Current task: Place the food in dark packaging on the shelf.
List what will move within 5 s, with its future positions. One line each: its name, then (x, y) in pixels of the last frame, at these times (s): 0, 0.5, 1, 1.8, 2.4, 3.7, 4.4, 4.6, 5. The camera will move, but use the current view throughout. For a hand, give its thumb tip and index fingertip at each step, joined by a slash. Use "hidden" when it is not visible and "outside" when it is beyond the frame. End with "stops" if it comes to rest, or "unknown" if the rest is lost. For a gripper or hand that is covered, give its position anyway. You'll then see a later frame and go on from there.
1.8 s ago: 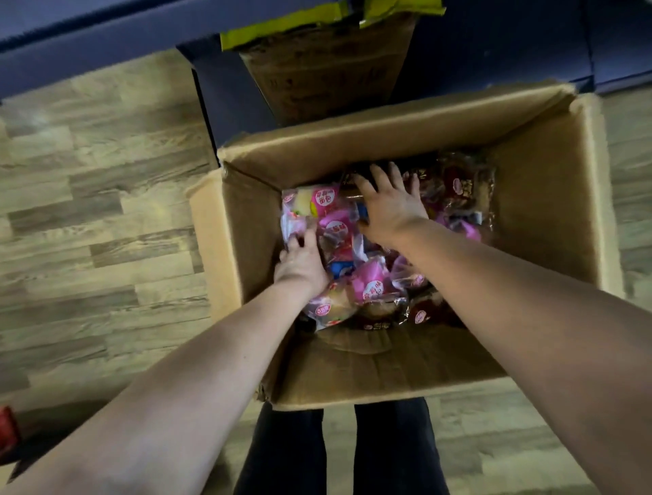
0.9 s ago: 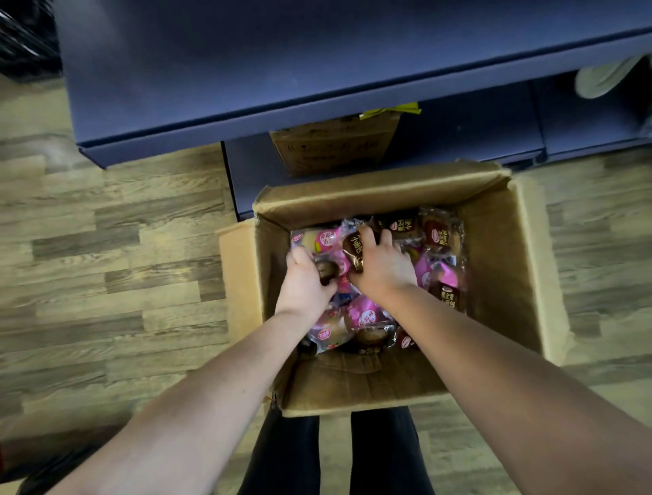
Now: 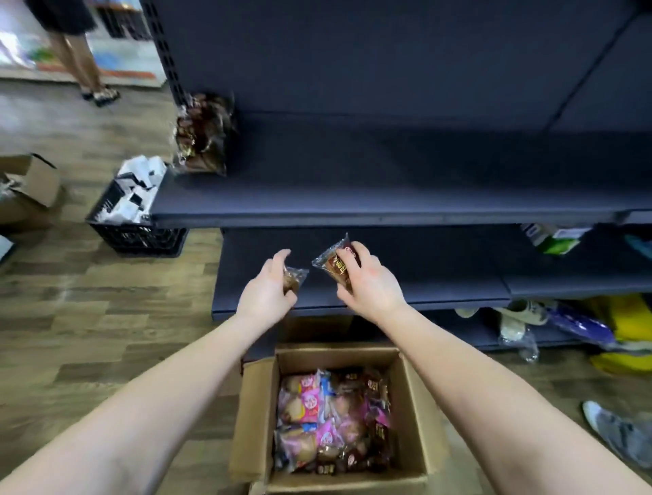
dark brown bread packet: (291, 280) (263, 197) (284, 175) (298, 177) (282, 177) (201, 167) (198, 163) (199, 164) (185, 161)
dark brown bread packet: (337, 261) (318, 167) (331, 165) (330, 168) (333, 167) (267, 164) stops
left hand: (292, 291)/(288, 248) (272, 203)/(258, 149) (289, 169)/(260, 140) (305, 182)/(294, 157) (292, 195)/(253, 157) (188, 190)/(200, 149) (195, 184)/(196, 137) (196, 188)/(186, 136) (156, 182)/(142, 148)
right hand: (341, 285)/(343, 251) (324, 195)/(325, 156) (331, 190)/(334, 159) (323, 183)/(327, 156) (324, 191)/(327, 175) (259, 180)/(256, 152) stops

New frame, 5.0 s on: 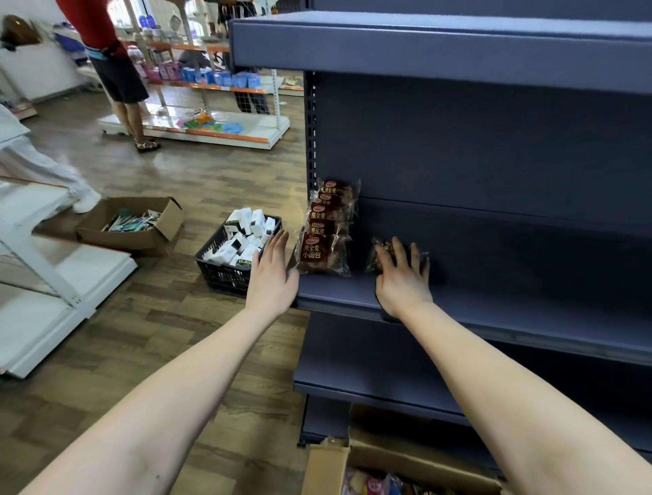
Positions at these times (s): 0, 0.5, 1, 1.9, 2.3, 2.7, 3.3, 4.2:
dark brown bread packet: (393, 258) (393, 253) (409, 220) (378, 201) (384, 207) (384, 207) (374, 202) (371, 196)
left hand: (292, 266)/(283, 232) (356, 257)/(361, 233) (398, 274)/(396, 251) (394, 274)/(395, 258) (395, 274)/(397, 257) (409, 282)/(403, 267) (339, 233)/(333, 218) (335, 213)/(332, 208)
right hand: (383, 273)/(380, 243) (380, 268)/(389, 236) (408, 235)/(416, 211) (386, 219)/(396, 186) (435, 256)/(444, 221) (475, 253)/(486, 225) (376, 214)/(384, 186) (376, 212)/(378, 187)

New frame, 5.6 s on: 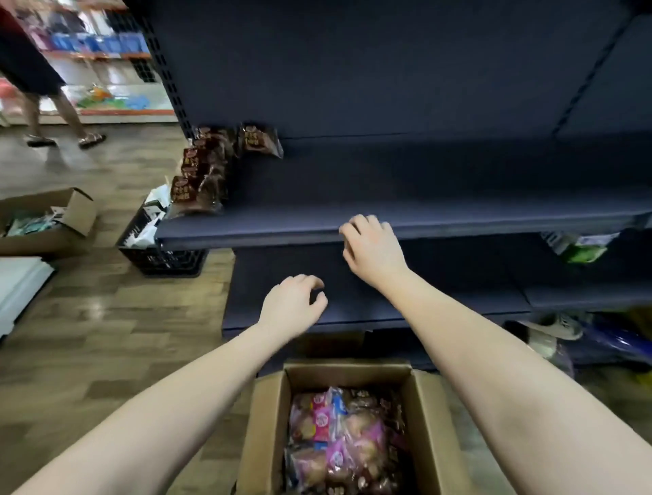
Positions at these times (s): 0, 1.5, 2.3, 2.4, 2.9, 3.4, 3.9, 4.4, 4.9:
dark brown bread packet: hidden (351, 468) (334, 455) (332, 452) (337, 458) (320, 436) (293, 313) (275, 210) (297, 208)
dark brown bread packet: hidden hidden hidden hidden (378, 440) (368, 422) (349, 265) (350, 178) (348, 203)
left hand: (323, 289)/(323, 280) (341, 475)/(350, 449) (332, 460)/(330, 445) (330, 451)/(327, 440) (337, 452)/(332, 439) (318, 432)/(311, 417) (287, 310)/(281, 295) (270, 204)/(259, 180) (279, 201)/(274, 183)
right hand: (352, 256)/(349, 240) (374, 429)/(377, 397) (381, 425)/(381, 400) (375, 425)/(380, 394) (372, 448)/(376, 422) (355, 430)/(367, 404) (337, 272)/(351, 248) (340, 187)/(351, 159) (343, 208)/(346, 185)

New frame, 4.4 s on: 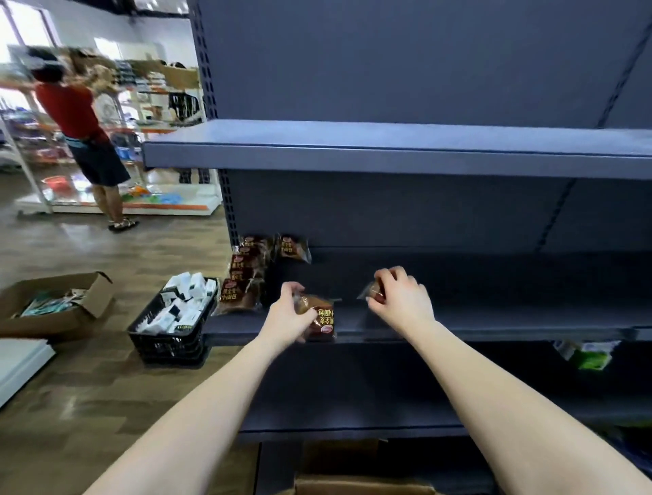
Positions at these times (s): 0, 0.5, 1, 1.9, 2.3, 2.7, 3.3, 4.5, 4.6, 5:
dark brown bread packet: (317, 316) (327, 313) stops
dark brown bread packet: (376, 291) (369, 312) (361, 299) (367, 257) (357, 253) (348, 273) (314, 267) (292, 259) stops
left hand: (312, 311)/(304, 290) (313, 306)/(308, 289) (317, 301)/(310, 296) (343, 268)/(341, 268) (353, 245)/(349, 241) (353, 265)/(351, 246) (260, 247)/(259, 240) (265, 259)/(262, 244) (271, 259)/(268, 243) (307, 279)/(304, 267)
right hand: (369, 298)/(377, 275) (367, 313)/(368, 293) (357, 299)/(364, 272) (362, 265)/(385, 230) (361, 296)/(377, 252) (357, 296)/(353, 257) (310, 269)/(315, 246) (297, 266)/(301, 235) (304, 264)/(308, 233) (334, 269)/(337, 247)

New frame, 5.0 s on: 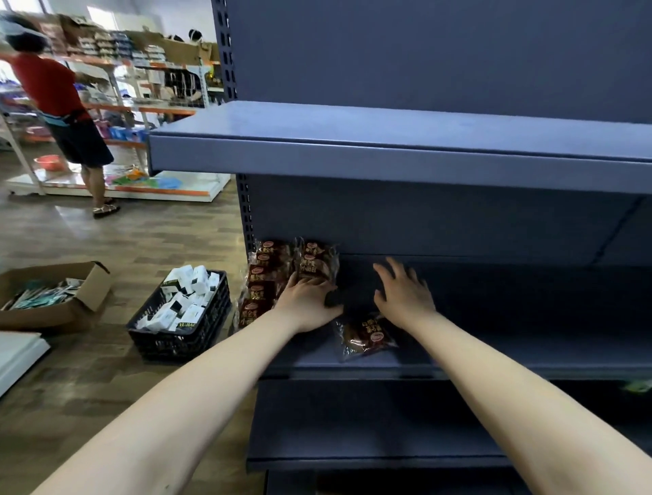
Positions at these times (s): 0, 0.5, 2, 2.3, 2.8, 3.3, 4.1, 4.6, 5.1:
dark brown bread packet: (364, 336) (365, 332) (344, 296) (316, 278) (307, 277) (312, 281) stops
left hand: (344, 302)/(337, 284) (367, 340)/(347, 322) (348, 305)/(333, 284) (301, 276)/(295, 260) (285, 283)/(277, 258) (290, 283)/(285, 259) (381, 376)/(379, 367) outside outside
right hand: (375, 289)/(376, 261) (376, 341)/(379, 323) (361, 335)/(358, 286) (331, 291)/(325, 253) (308, 288)/(305, 257) (317, 291)/(329, 255) (408, 375)/(402, 358) outside outside

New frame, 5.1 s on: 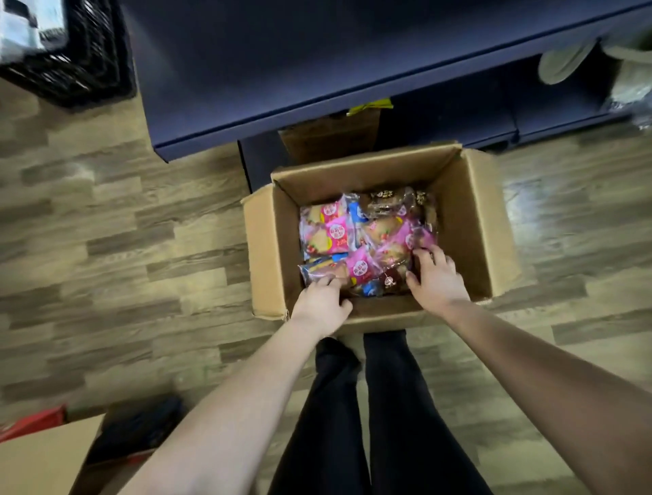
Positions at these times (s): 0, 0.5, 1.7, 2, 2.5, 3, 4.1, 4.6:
dark brown bread packet: hidden hidden (388, 222) (377, 240) (325, 184) outside outside outside
dark brown bread packet: hidden hidden (416, 220) (404, 238) (378, 176) outside hidden outside
left hand: (345, 297)/(340, 278) (356, 278)/(347, 257) (388, 235)/(391, 204) (360, 249)/(377, 223) (319, 208)/(341, 159) outside unknown
right hand: (409, 268)/(417, 248) (402, 257)/(411, 237) (404, 227)/(416, 207) (391, 249)/(406, 218) (368, 200)/(392, 143) unknown

